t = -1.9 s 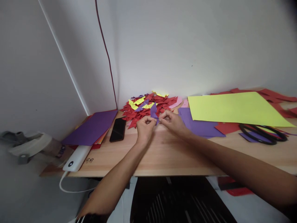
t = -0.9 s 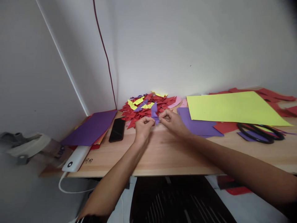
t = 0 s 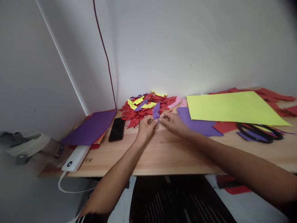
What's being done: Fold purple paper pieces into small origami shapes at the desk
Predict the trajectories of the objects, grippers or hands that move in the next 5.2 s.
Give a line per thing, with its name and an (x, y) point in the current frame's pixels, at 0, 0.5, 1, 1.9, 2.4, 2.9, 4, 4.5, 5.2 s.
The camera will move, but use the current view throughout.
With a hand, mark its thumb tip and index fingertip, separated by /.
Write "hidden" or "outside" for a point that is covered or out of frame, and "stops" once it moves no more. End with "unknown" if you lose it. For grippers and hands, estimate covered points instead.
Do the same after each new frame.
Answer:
small folded purple paper: (156, 113) (156, 115) (156, 117) (156, 118) (151, 118) (153, 118) (155, 118) stops
left hand: (159, 120)/(154, 123) (158, 122)/(155, 126) (157, 123)/(156, 126) (159, 124)/(158, 127) (156, 123)/(155, 125) (158, 123)/(158, 126) (159, 124)/(158, 126) (158, 123)/(157, 128) (158, 123)/(155, 130)
right hand: (159, 120)/(161, 122) (159, 122)/(161, 123) (159, 123)/(162, 124) (160, 126)/(164, 128) (158, 125)/(158, 122) (158, 122)/(160, 123) (159, 124)/(162, 124) (158, 125)/(163, 128) (159, 126)/(162, 129)

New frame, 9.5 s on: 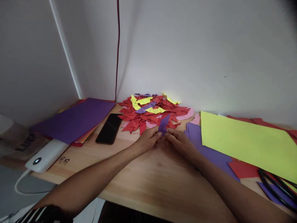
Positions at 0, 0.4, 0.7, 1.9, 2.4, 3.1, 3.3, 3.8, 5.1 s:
left hand: (163, 133)/(161, 137) (164, 134)/(157, 129) (163, 135)/(158, 130) (165, 134)/(160, 133) (166, 136)/(161, 134) (167, 138)/(161, 136) (167, 138)/(161, 136) (166, 137)/(161, 135) (161, 139)/(160, 142)

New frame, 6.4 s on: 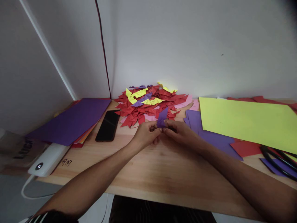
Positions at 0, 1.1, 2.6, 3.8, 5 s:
left hand: (161, 130)/(159, 132) (160, 128)/(156, 134) (160, 127)/(157, 132) (163, 128)/(160, 132) (156, 118)/(153, 125)
right hand: (164, 130)/(164, 133) (163, 129)/(165, 134) (164, 128)/(166, 135) (167, 124)/(164, 112) (171, 117)/(171, 119)

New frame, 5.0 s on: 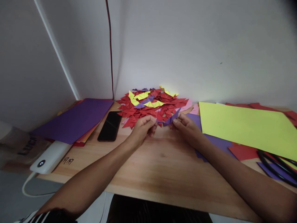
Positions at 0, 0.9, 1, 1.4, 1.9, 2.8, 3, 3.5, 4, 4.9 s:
small folded purple paper: (168, 121) (165, 125) (165, 126) (164, 128) (165, 123) (165, 125) (165, 126) (163, 129) stops
left hand: (158, 120)/(155, 126) (154, 116)/(151, 123) (153, 115)/(150, 122) (152, 114)/(149, 121) (154, 118)/(150, 113) (161, 127)/(162, 130) (162, 128)/(162, 129) (162, 127)/(163, 128) (160, 129)/(162, 130) (161, 128)/(161, 129)
right hand: (173, 120)/(172, 121) (172, 129)/(171, 127) (173, 130)/(170, 128) (170, 132)/(169, 134) (174, 127)/(171, 128) (166, 128)/(167, 128) (167, 127)/(169, 129) (167, 127)/(164, 126) (168, 128)/(167, 128) (170, 124)/(166, 124)

